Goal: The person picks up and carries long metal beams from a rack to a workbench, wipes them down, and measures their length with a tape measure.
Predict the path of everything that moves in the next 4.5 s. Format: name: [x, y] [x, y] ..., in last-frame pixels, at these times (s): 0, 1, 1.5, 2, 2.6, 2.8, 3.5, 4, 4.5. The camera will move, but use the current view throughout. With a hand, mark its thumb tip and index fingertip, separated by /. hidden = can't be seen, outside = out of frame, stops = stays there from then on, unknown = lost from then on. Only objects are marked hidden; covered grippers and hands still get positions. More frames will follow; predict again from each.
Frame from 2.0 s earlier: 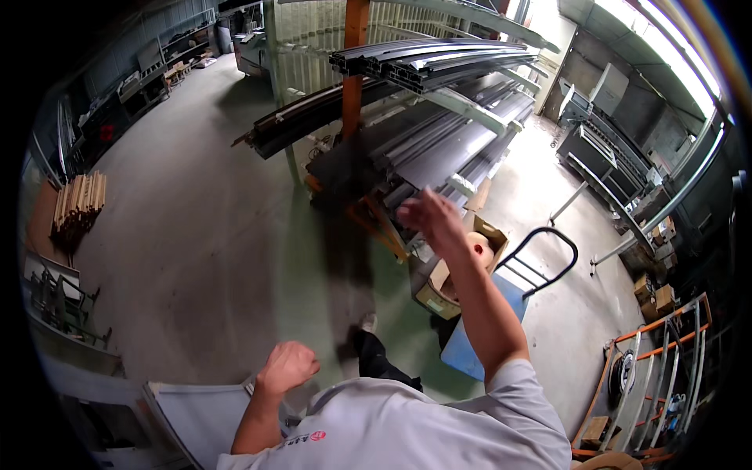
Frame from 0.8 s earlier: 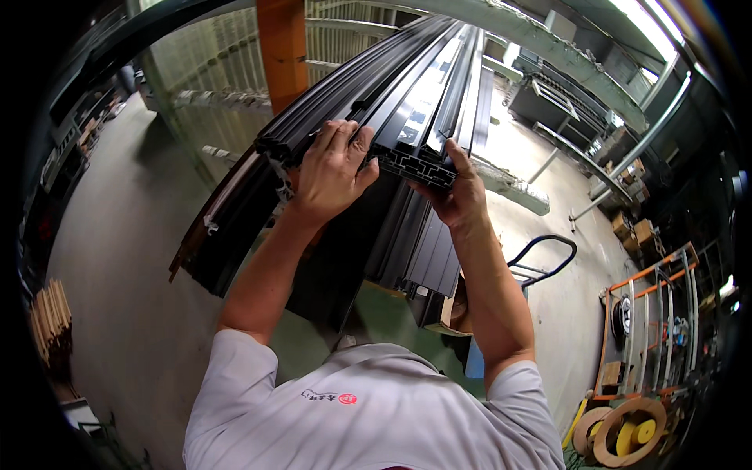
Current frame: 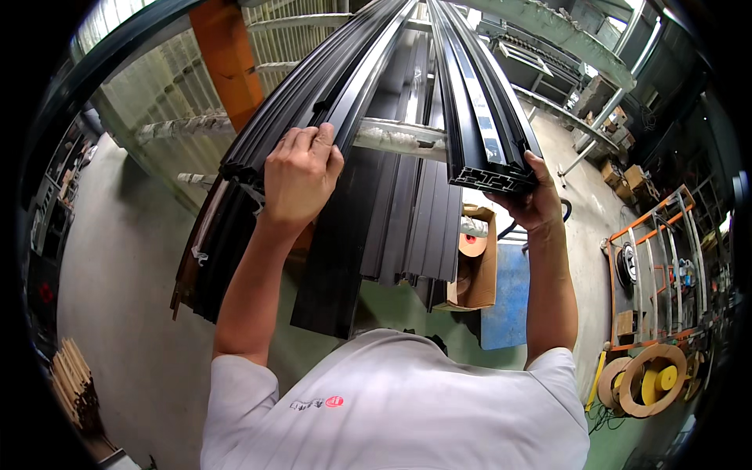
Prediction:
wide black metal beam with white writing: [482, 112] [471, 110] [476, 186] [475, 215] [464, 286] [468, 271] [453, 254] [495, 435] [465, 459]
left hand: [330, 148]/[330, 124] [339, 143]/[336, 123] [331, 141]/[330, 122] [332, 152]/[327, 124] [454, 383]/[484, 346] [461, 388]/[491, 355] [461, 401]/[484, 381] outside outside
right hand: [528, 152]/[501, 154] [527, 157]/[506, 166] [539, 294]/[505, 282] [522, 398]/[502, 358] [529, 352]/[493, 341] [537, 358]/[509, 334] [529, 388]/[516, 355] outside unknown

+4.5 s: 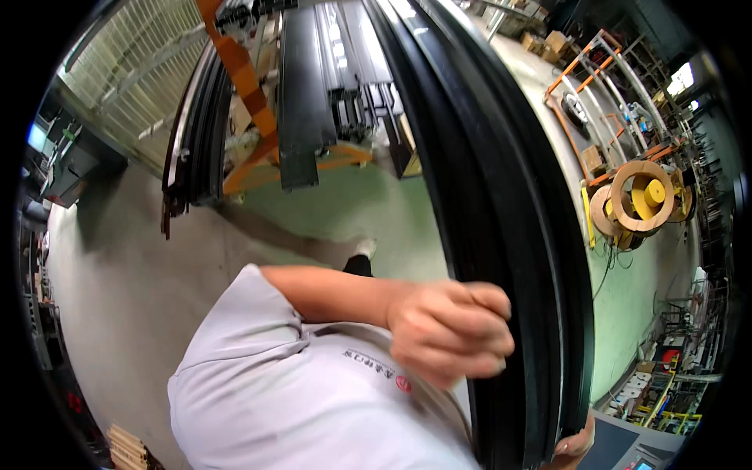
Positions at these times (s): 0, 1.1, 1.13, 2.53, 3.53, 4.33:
wide black metal beam with white writing: [499, 200] [455, 97] [453, 93] [380, 339] [436, 240] [586, 263]
right hand: [555, 448]/[564, 394] [494, 44]/[514, 95] [479, 32]/[490, 79] [380, 459]/[399, 414] [441, 453]/[430, 417] [542, 397]/[525, 385]

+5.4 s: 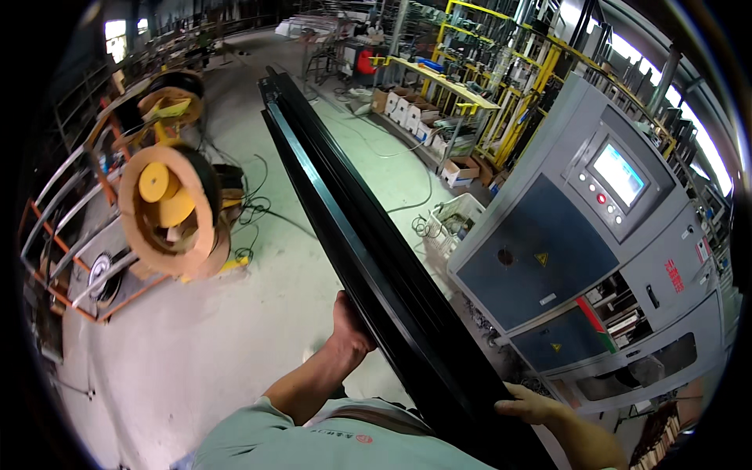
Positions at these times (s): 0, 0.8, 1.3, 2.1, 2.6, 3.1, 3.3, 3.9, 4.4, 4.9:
wide black metal beam with white writing: [382, 282] [384, 152] [389, 113] [398, 94] [401, 94] [405, 109] [405, 110] [414, 104] [410, 98] [410, 98]
left hand: [345, 286]/[381, 277] [359, 117]/[375, 116] [370, 90]/[383, 89] [388, 70]/[399, 73] [394, 71]/[401, 73] [396, 81]/[393, 81] [396, 82]/[394, 82] [391, 74]/[388, 76] [400, 57]/[401, 60] [417, 64]/[419, 65]
right hand: [492, 405]/[482, 392] [413, 151]/[412, 163] [406, 101]/[409, 110] [420, 74]/[425, 84] [424, 70]/[428, 78] [424, 73]/[427, 82] [426, 75]/[428, 84] [426, 76]/[428, 78] [429, 74]/[429, 74] [433, 67]/[437, 69]

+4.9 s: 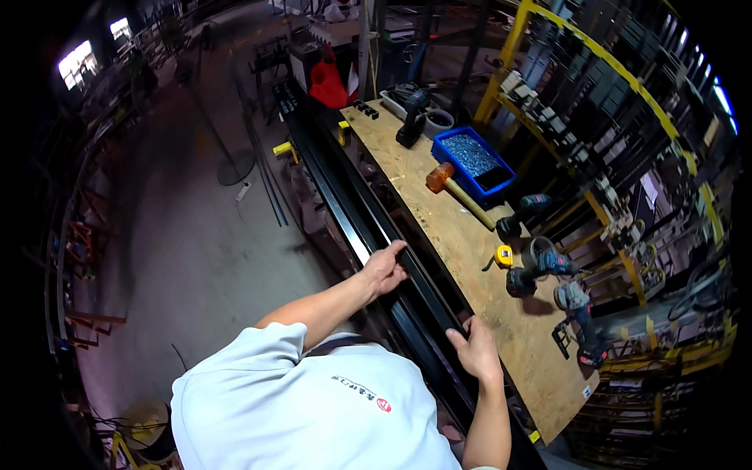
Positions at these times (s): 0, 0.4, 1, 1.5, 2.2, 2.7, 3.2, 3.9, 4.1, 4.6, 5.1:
wide black metal beam with white writing: [394, 282] [394, 282] [394, 282] [394, 282] [388, 256] [393, 241] [471, 440] stops
pair of thin black metal strips: [423, 282] [376, 252] [323, 170] [352, 156] [312, 200] [306, 188] [380, 299] outside outside hidden hidden
left hand: [405, 242]/[412, 248] [403, 258]/[416, 260] [342, 215]/[356, 225] [333, 207]/[340, 215] [343, 225]/[342, 229] [339, 227]/[351, 225] [331, 212]/[338, 213] outside unknown
right hand: [451, 334]/[468, 333] [435, 356]/[461, 349] [388, 366]/[404, 337] [369, 359]/[389, 327] [426, 311]/[432, 310] [439, 303]/[444, 299] [352, 320]/[367, 320] outside outside unknown

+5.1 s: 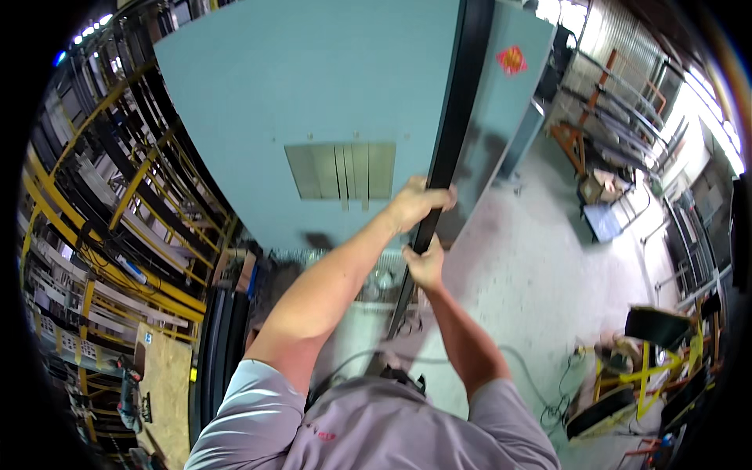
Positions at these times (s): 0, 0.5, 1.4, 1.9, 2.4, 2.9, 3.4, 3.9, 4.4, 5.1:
wide black metal beam with white writing: [220, 358] [220, 358] [220, 358] [220, 358] [211, 462] [216, 457] [233, 449] [228, 454] [233, 445] [233, 445]
pair of thin black metal strips: [443, 176] [437, 119] [432, 155] [412, 162] stops
narrow black metal profile: hidden hidden hidden hidden hidden hidden [242, 460] [237, 469] outside [147, 412]
left hand: [447, 201]/[449, 203] [394, 233]/[393, 230] [319, 373]/[323, 377] [272, 434]/[275, 431] outside outside outside outside unknown
right hand: [405, 245]/[418, 236] [413, 185]/[419, 182] [427, 185]/[441, 183] [276, 364]/[268, 353] [224, 418]/[210, 411] [224, 424]/[212, 411] [233, 418]/[224, 415] [242, 423]/[230, 419] [264, 417]/[245, 415] [166, 350]/[152, 312]

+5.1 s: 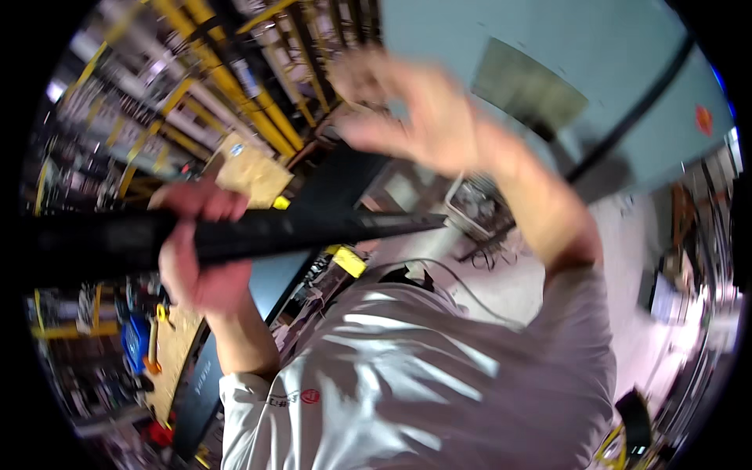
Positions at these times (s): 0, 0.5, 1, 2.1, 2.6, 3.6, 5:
wide black metal beam with white writing: [276, 276] [276, 276] [276, 276] [276, 276] [276, 276] [235, 362] [198, 308]
narrow black metal profile: [247, 235] [543, 128] [605, 84] [582, 125] hidden hidden hidden
left hand: [181, 238]/[184, 206] [526, 152]/[524, 142] [453, 195]/[453, 188] [394, 239]/[396, 234] [334, 309]/[339, 309] [213, 401]/[214, 392] [160, 341]/[171, 342]
right hand: [347, 149]/[344, 94] [564, 40]/[562, 45] [572, 115]/[577, 108] [559, 138]/[571, 147] [349, 237]/[327, 207] [293, 298]/[240, 285] [212, 244]/[203, 237]

